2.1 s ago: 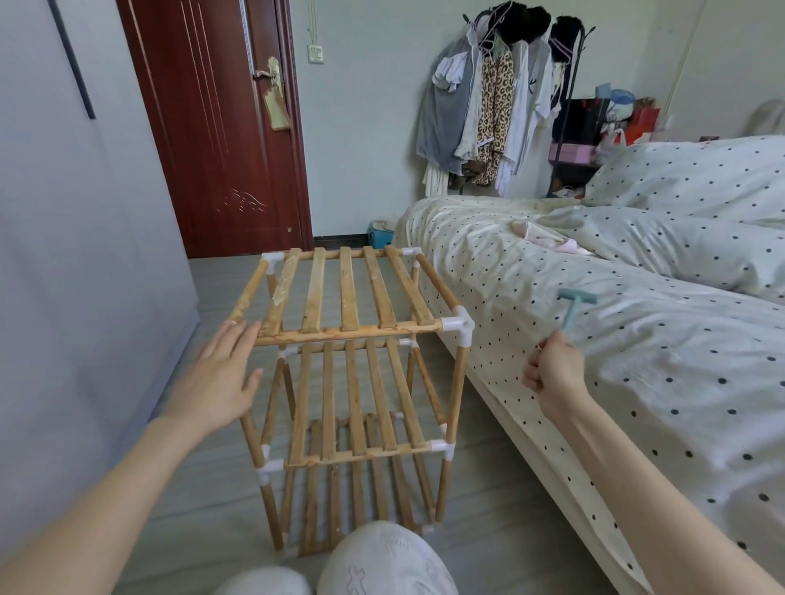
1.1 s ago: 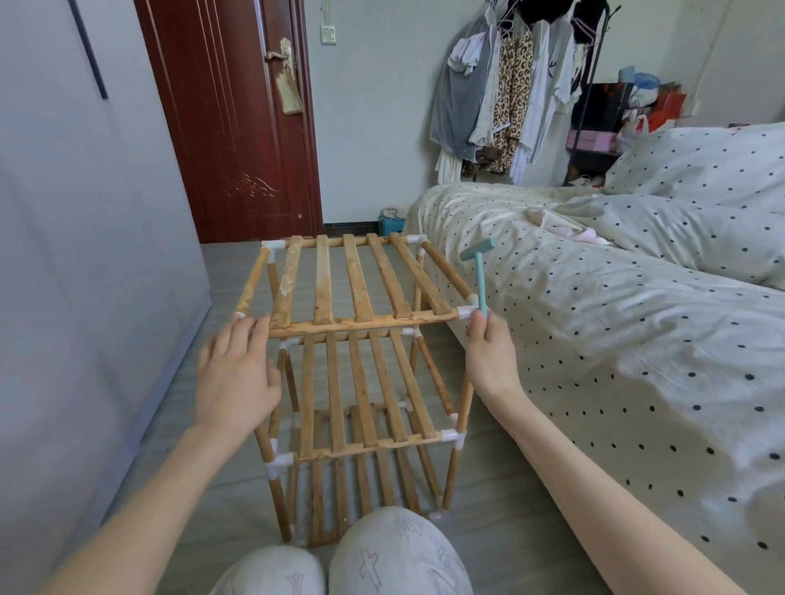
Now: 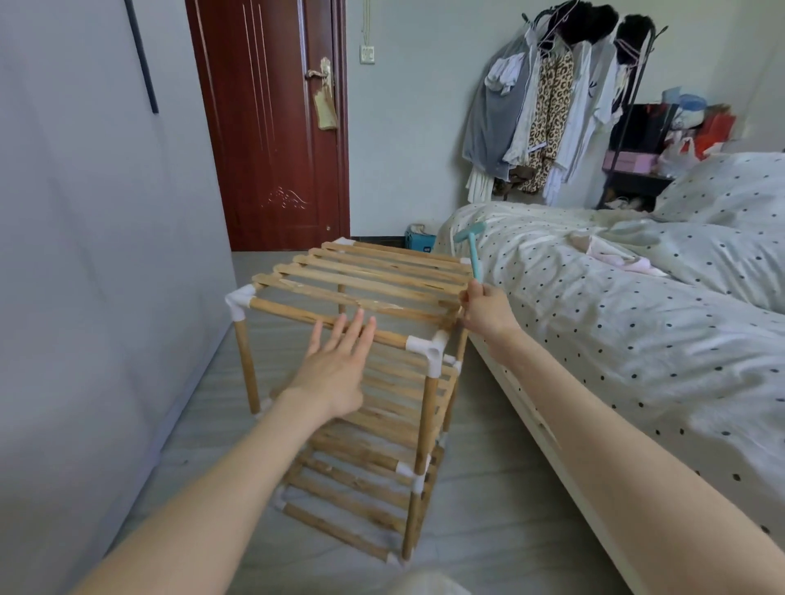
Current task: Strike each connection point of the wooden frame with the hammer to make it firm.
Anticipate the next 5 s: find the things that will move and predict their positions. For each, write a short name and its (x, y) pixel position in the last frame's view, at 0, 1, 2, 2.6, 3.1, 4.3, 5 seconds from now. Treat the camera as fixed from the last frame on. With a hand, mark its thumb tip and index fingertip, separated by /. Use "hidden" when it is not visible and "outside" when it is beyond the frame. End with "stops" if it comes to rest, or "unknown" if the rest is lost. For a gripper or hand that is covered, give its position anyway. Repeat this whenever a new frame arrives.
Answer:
three-tier wooden slatted rack: (358, 393) (367, 393) (369, 391) (376, 394) (385, 401) (377, 400) (347, 401)
small teal hammer: (475, 254) (556, 279) (506, 340) (593, 326) (543, 347) (507, 298) (441, 272)
left hand: (352, 368)/(371, 307) (351, 374)/(375, 308) (361, 346)/(372, 312) (387, 339)/(367, 330) (381, 371)/(390, 327) (351, 358)/(357, 312) (393, 384)/(405, 340)
right hand: (474, 277)/(457, 292) (531, 332)/(529, 358) (518, 374)/(526, 413) (583, 357)/(574, 375) (557, 374)/(555, 394) (498, 332)/(486, 362) (449, 297)/(450, 305)

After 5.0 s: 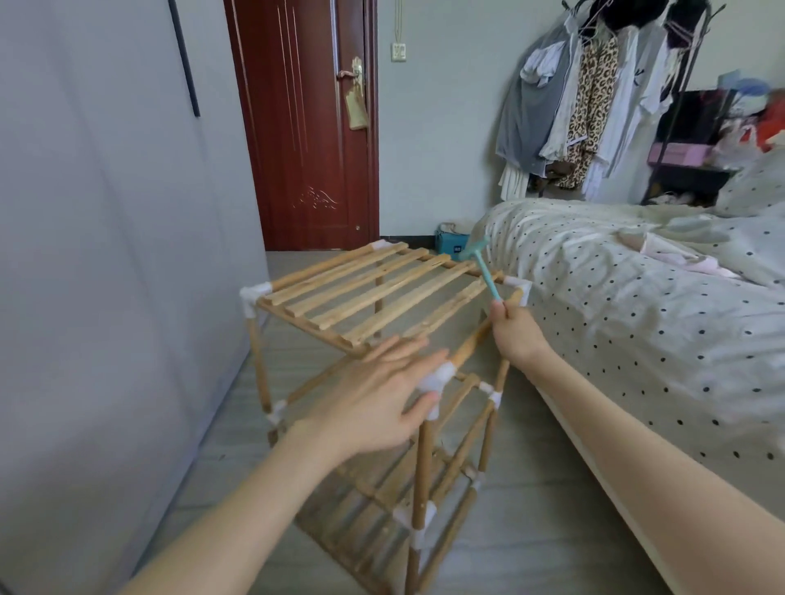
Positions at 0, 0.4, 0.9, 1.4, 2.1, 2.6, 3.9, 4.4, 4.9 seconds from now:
three-tier wooden slatted rack: (386, 405) (365, 392) (391, 379) (390, 383) (390, 382) (392, 384) (394, 384) (392, 385) (398, 394)
small teal hammer: (485, 271) (482, 278) (601, 217) (533, 312) (598, 258) (558, 329) (513, 355) (399, 305) (481, 258)
left hand: (438, 389)/(449, 343) (435, 343)/(403, 320) (422, 357)/(440, 297) (430, 365)/(442, 301) (430, 367)/(441, 302) (419, 363)/(441, 298) (413, 364)/(441, 297) (280, 348)/(285, 295) (393, 349)/(405, 314)
right hand: (494, 297)/(493, 306) (489, 294)/(481, 313) (609, 264)/(598, 300) (561, 325)/(569, 360) (584, 312)/(584, 342) (559, 362)/(566, 383) (523, 386)/(531, 402) (425, 329)/(425, 319) (486, 283)/(480, 297)

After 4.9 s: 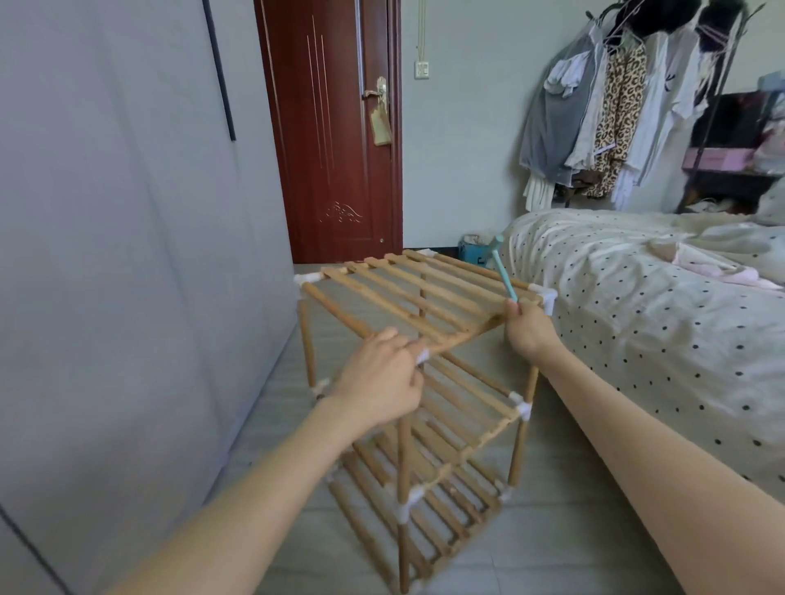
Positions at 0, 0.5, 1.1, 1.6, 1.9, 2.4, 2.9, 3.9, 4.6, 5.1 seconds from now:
small teal hammer: (503, 271) (547, 305) (609, 274) (626, 261) (625, 283) (661, 386) (577, 403) (493, 407) (257, 561) outside
left hand: (414, 361)/(427, 326) (408, 385)/(433, 321) (407, 385)/(432, 322) (408, 386)/(432, 323) (410, 386)/(432, 322) (403, 384)/(430, 321) (402, 386)/(429, 323) (402, 402)/(421, 333) (239, 575)/(247, 562) outside
right hand: (507, 296)/(502, 309) (552, 348)/(543, 369) (600, 339)/(593, 364) (603, 333)/(603, 371) (596, 351)/(602, 387) (580, 416)/(554, 430) (551, 441)/(538, 453) (510, 455)/(507, 465) (259, 533)/(262, 526) outside

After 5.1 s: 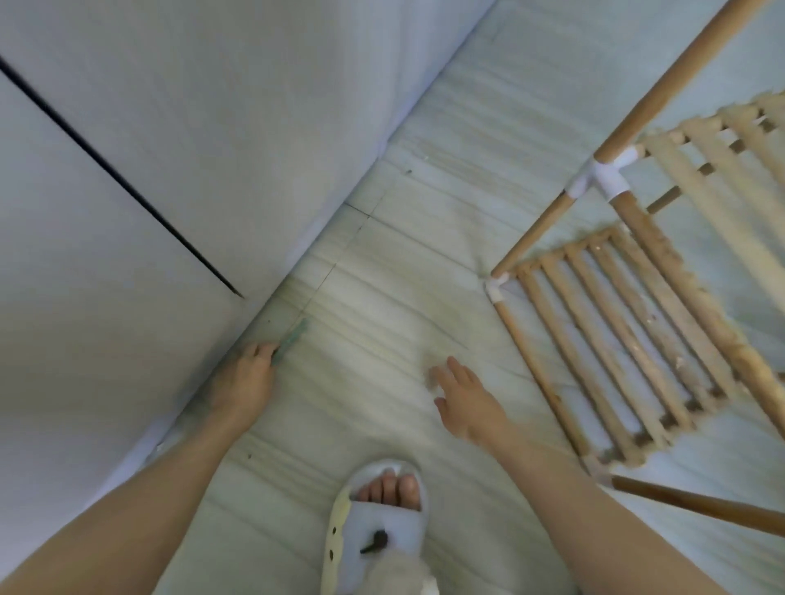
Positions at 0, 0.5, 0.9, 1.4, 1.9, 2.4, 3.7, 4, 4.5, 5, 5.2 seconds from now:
three-tier wooden slatted rack: (662, 264) (662, 264) (662, 264) (733, 228) (720, 273) (745, 313) outside outside outside outside outside
left hand: (268, 363)/(272, 345) (310, 374)/(316, 352) (632, 235)/(628, 214) unknown
right hand: (438, 396)/(432, 364) (479, 356)/(479, 344) unknown

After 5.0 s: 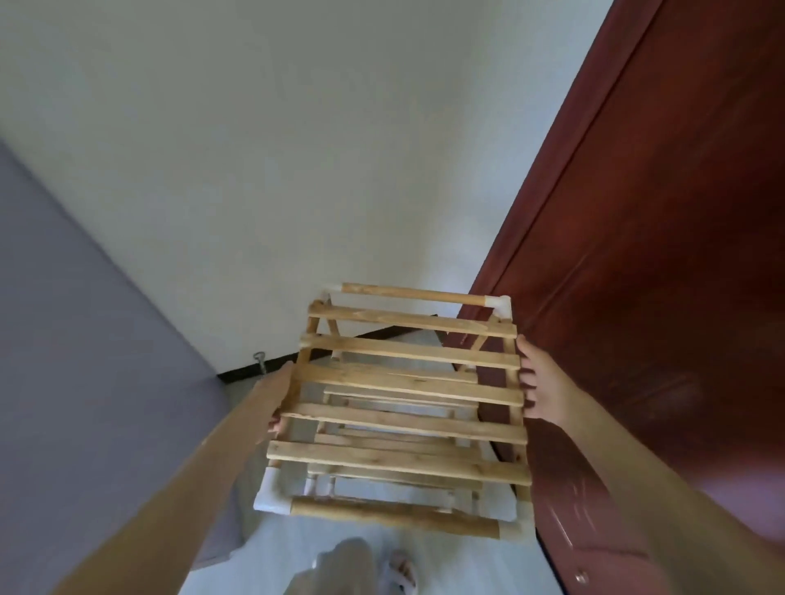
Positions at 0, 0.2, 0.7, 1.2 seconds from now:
three-tier wooden slatted rack: (402, 411) (396, 362) (378, 320) (366, 317)
left hand: (291, 360)/(295, 389) (304, 337)/(306, 364) (309, 323)/(323, 337) (301, 326)/(317, 339)
right hand: (513, 335)/(499, 361) (474, 287)/(470, 313) (424, 277)/(431, 291) (404, 277)/(403, 287)

